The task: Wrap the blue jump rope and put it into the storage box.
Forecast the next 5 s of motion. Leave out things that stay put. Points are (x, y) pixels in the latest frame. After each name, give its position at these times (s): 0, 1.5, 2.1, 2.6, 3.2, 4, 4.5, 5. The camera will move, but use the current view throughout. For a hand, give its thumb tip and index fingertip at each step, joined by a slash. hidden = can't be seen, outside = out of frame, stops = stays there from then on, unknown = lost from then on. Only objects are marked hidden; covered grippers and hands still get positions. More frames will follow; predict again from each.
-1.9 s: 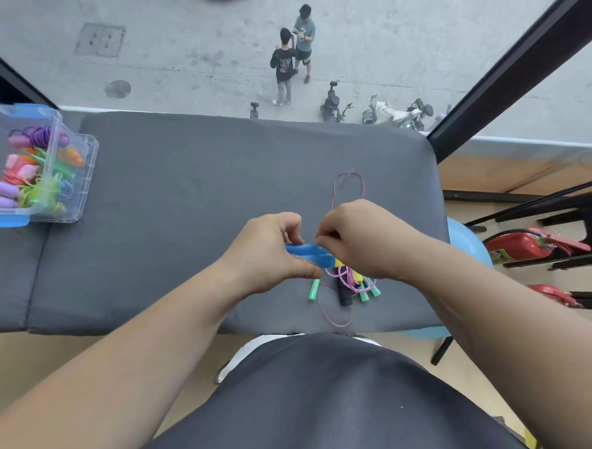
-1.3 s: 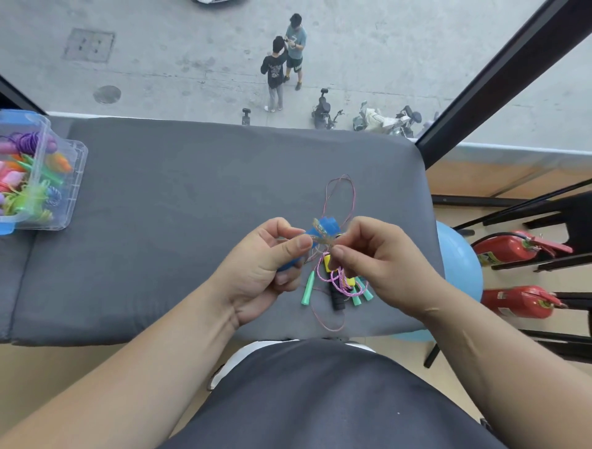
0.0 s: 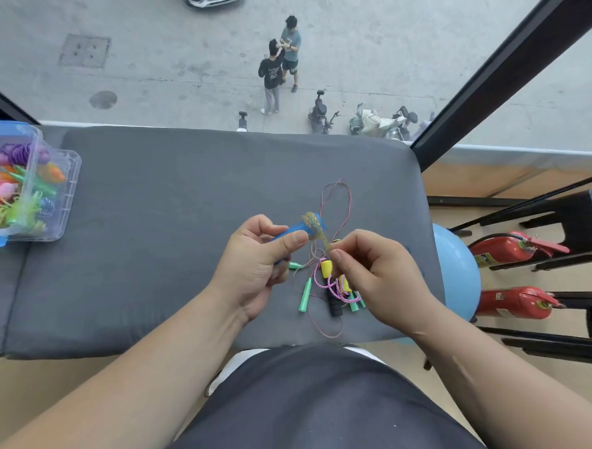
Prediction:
jump rope with blue handles: (305, 230) (326, 247) (327, 294) (310, 239) (336, 304) (312, 238) (337, 278) (313, 284)
left hand: (311, 240)/(273, 234) (317, 257)/(307, 251) (318, 299)/(311, 285) (304, 244)/(284, 244) (327, 311)/(316, 294) (309, 242)/(289, 238) (331, 281)/(322, 273) (323, 290)/(303, 281)
right hand: (333, 253)/(331, 260) (340, 269)/(351, 271) (328, 273)/(338, 278) (331, 251)/(333, 256) (331, 303)/(337, 304) (327, 246)/(328, 251) (337, 290)/(347, 296) (321, 266)/(323, 277)

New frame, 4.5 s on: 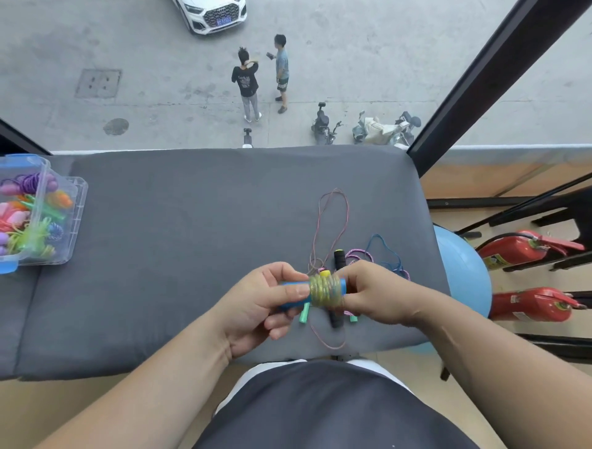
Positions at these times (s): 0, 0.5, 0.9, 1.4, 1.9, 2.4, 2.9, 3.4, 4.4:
jump rope with blue handles: (320, 290) (299, 297) (296, 267) (284, 250) (293, 323) (292, 301) (283, 274) (303, 240) (284, 287)
left hand: (311, 294)/(303, 286) (310, 303)/(289, 295) (315, 276)/(296, 264) (277, 265)/(255, 258) (270, 334)/(271, 309) (288, 309)/(282, 297) (289, 273)/(266, 268) (285, 247)/(290, 239) (287, 272)/(278, 276)
right hand: (324, 302)/(334, 308) (306, 279)/(309, 290) (318, 263)/(307, 260) (302, 287)/(299, 286) (299, 305)/(299, 306) (295, 263)/(291, 269) (293, 259)/(300, 267) (301, 271)/(302, 263) (292, 268)/(280, 263)

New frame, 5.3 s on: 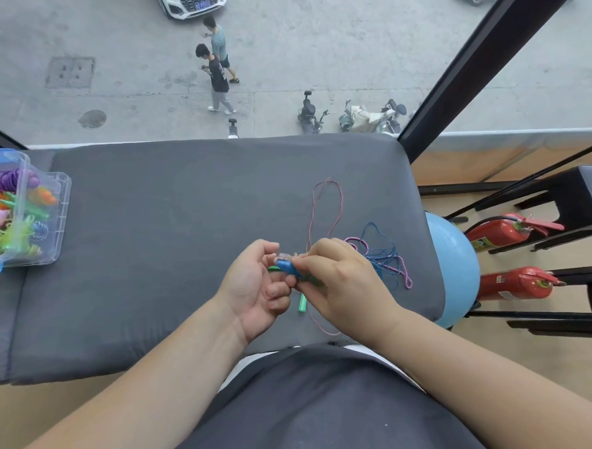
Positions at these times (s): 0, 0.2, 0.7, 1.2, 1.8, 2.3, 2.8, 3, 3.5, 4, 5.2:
jump rope with blue handles: (290, 267) (303, 257) (308, 276) (310, 277) (310, 272) (307, 276) (314, 285) (320, 281) (334, 276) (349, 268) (290, 285)
left hand: (282, 251)/(290, 262) (291, 264)/(305, 258) (310, 254)/(319, 250) (315, 264)/(318, 261) (312, 262)/(322, 261) (312, 252)/(322, 259) (318, 262)/(328, 264) (325, 260)/(337, 260) (335, 261)/(346, 263) (347, 251)/(352, 260) (279, 269)/(289, 274)
right hand: (302, 277)/(296, 260) (308, 266)/(308, 255) (330, 260)/(322, 249) (334, 251)/(326, 245) (330, 258)/(329, 242) (331, 262)/(328, 250) (342, 265)/(343, 264) (346, 262)/(355, 265) (353, 270)/(361, 269) (370, 252)/(379, 262) (298, 287)/(306, 277)

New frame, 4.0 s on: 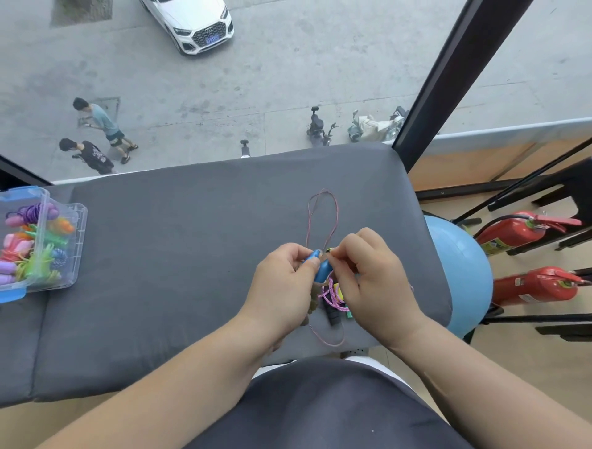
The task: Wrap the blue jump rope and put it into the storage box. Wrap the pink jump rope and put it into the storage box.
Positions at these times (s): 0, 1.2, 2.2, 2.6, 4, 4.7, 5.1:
jump rope with blue handles: (320, 272) (262, 288) (128, 297) (17, 298) (44, 242) (26, 240) (26, 240)
left hand: (314, 255)/(320, 264) (243, 276)/(251, 280) (82, 290)/(86, 280) outside outside outside/(13, 271) (135, 320)/(141, 304)
right hand: (337, 256)/(345, 265) (258, 292)/(266, 281) (110, 280)/(111, 285) outside (4, 252)/(25, 230) (30, 304)/(60, 291) (182, 352)/(202, 341)

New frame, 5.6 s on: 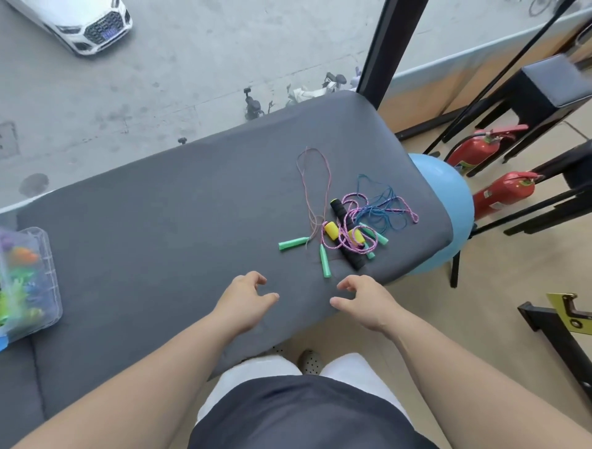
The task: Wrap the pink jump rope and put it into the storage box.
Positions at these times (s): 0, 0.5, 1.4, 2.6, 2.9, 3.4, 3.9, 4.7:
pink jump rope with green handles: (314, 224) (314, 224) (308, 219) (312, 258) (320, 243) (233, 275) (214, 273) (303, 268)
left hand: (275, 288)/(265, 277) (312, 238)/(296, 226) (298, 245)/(298, 244) (295, 287)/(292, 258) (307, 286)/(289, 250) (190, 276)/(199, 296) (197, 247)/(212, 276) (237, 254)/(202, 244)
right hand: (331, 297)/(338, 286) (361, 252)/(357, 244) (328, 260)/(321, 251) (324, 220)/(339, 244) (338, 210)/(347, 236) (406, 154)/(414, 171) (334, 199)/(341, 169) (293, 241)/(296, 259)

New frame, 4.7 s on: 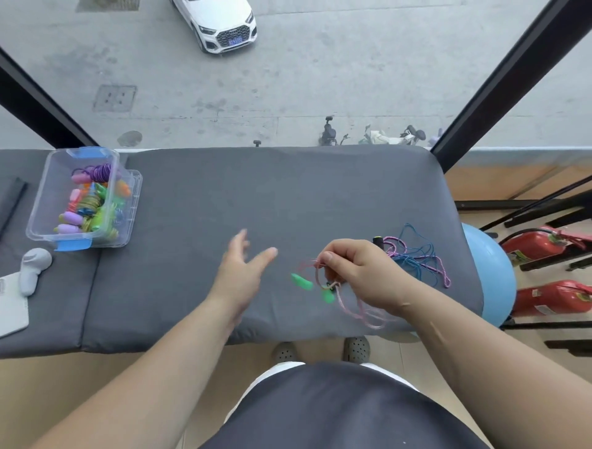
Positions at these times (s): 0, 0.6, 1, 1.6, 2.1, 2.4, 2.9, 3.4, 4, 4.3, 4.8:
pink jump rope with green handles: (322, 282) (303, 268) (299, 225) (294, 253) (274, 281) (336, 282) (296, 262) (317, 272) (334, 253) (299, 275) (332, 237)
left hand: (276, 249)/(251, 232) (288, 244)/(298, 241) (192, 217)/(201, 223) (207, 177)/(216, 191) (259, 255)/(232, 230) (332, 243)/(325, 257) (235, 260)/(229, 285) (298, 243)/(286, 245) (232, 287)/(222, 300) (286, 267)/(279, 292) (267, 220)/(252, 253)
right hand: (323, 255)/(320, 270) (360, 228)/(360, 252) (462, 242)/(448, 246) (350, 254)/(342, 260) (360, 225)/(349, 241) (347, 218)/(343, 243) (465, 183)/(475, 204) (334, 227)/(338, 244) (461, 193)/(466, 204) (381, 245)/(391, 258) (384, 206)/(375, 224)

